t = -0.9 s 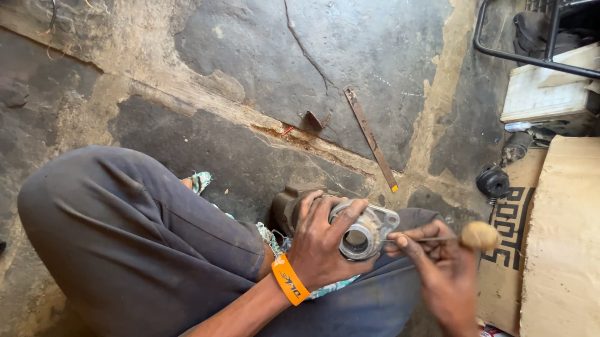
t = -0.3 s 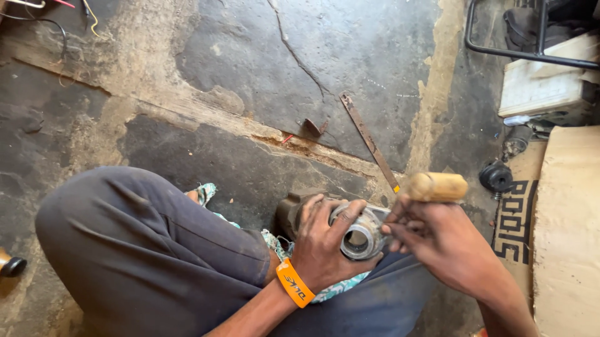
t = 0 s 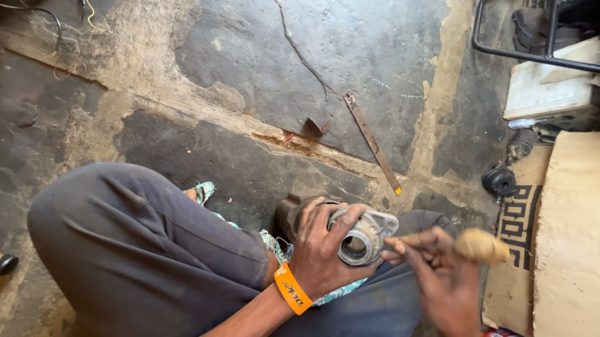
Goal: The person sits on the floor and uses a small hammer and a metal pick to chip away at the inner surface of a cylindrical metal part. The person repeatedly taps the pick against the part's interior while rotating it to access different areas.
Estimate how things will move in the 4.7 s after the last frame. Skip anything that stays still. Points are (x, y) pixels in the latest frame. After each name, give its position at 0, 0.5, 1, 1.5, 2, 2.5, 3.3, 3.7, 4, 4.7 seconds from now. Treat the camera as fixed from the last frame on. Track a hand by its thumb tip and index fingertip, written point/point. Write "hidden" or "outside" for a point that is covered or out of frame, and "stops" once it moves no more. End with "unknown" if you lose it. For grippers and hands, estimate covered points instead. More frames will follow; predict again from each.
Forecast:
metal pick with wooden handle: (462, 244) (454, 276) (446, 286) (442, 288) (437, 284) (440, 283) (437, 289) (432, 299) (434, 294) (437, 292)
left hand: (374, 261)/(362, 204) (373, 260)/(360, 204) (370, 262)/(356, 204) (364, 265)/(353, 204) (365, 261)/(353, 204) (364, 264)/(353, 205) (364, 262)/(351, 203) (363, 263)/(350, 205) (365, 262)/(352, 204) (367, 261)/(355, 203)
right hand: (404, 247)/(401, 240) (396, 251)/(402, 248) (379, 260)/(390, 259) (379, 258)/(385, 258) (374, 252)/(382, 254) (379, 252)/(383, 250) (379, 254)/(384, 252) (368, 253)/(377, 260) (371, 251)/(377, 252) (383, 246)/(388, 249)

